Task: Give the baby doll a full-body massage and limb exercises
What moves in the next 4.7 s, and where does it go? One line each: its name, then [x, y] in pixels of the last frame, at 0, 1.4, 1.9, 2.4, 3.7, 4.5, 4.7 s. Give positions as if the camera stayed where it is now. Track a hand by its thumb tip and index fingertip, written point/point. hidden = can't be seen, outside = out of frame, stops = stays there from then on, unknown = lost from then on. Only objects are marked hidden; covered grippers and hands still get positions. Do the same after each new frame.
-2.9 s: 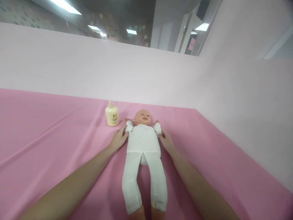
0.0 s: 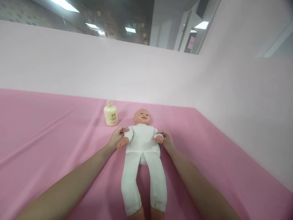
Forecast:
left hand: [126, 134]/[128, 131] [121, 125]/[121, 123] [116, 123]/[118, 121] [130, 132]/[130, 126] [126, 127]/[123, 124] [134, 135]/[135, 128] [135, 136]/[137, 128]

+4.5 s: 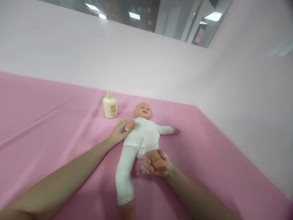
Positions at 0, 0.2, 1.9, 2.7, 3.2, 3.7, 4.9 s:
left hand: [133, 129]/[134, 121] [133, 130]/[136, 122] [134, 131]/[134, 123] [125, 121]/[123, 115] [118, 117]/[114, 112] [127, 123]/[128, 117] [123, 120]/[124, 116]
right hand: [160, 145]/[151, 163] [155, 145]/[147, 162] [155, 150]/[147, 162] [160, 170]/[143, 174] [166, 204]/[147, 201] unknown

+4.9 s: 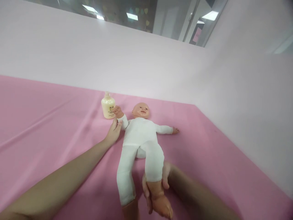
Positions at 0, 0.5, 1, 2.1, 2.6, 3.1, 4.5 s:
left hand: [122, 120]/[123, 116] [123, 121]/[120, 118] [129, 129]/[131, 120] [126, 123]/[126, 119] [123, 121]/[122, 118] [128, 126]/[128, 121] [127, 123]/[129, 120]
right hand: [168, 189]/[150, 192] [148, 187]/[139, 181] [160, 148]/[151, 159] unknown

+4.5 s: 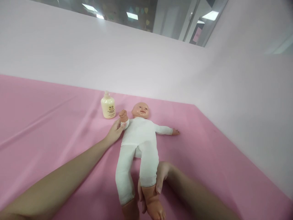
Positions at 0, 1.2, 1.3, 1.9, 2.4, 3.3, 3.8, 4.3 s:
left hand: [126, 122]/[128, 120] [131, 131]/[133, 122] unknown
right hand: [163, 197]/[148, 196] [153, 150]/[141, 161] [156, 158]/[142, 169] [163, 197]/[143, 193] [162, 148]/[148, 162] [157, 149]/[143, 160] [164, 199]/[148, 196] [166, 171]/[146, 177]

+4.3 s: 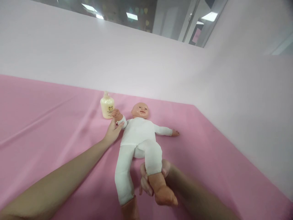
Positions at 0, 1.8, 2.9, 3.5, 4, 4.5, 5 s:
left hand: [124, 122]/[122, 117] [120, 120]/[120, 118] [130, 130]/[132, 122] [124, 122]/[125, 118] [126, 124]/[123, 120] [128, 130]/[134, 124] [129, 129]/[132, 122]
right hand: [166, 172]/[147, 179] [158, 185]/[139, 185] [155, 147]/[144, 155] [154, 183]/[137, 182] [158, 187]/[138, 186] [151, 148]/[141, 155] [150, 152]/[139, 160]

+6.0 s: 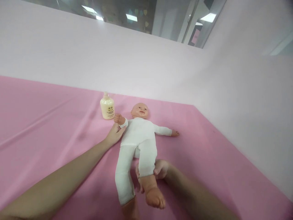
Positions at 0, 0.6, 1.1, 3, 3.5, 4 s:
left hand: [126, 126]/[127, 122] [129, 132]/[132, 124] [127, 127]/[128, 121] [127, 131]/[131, 123] [128, 127]/[130, 122] [127, 128]/[130, 121]
right hand: [156, 171]/[139, 174] [152, 146]/[141, 154] [151, 154]/[139, 164] [152, 153]/[140, 160] [149, 166]/[137, 172] [155, 157]/[143, 167]

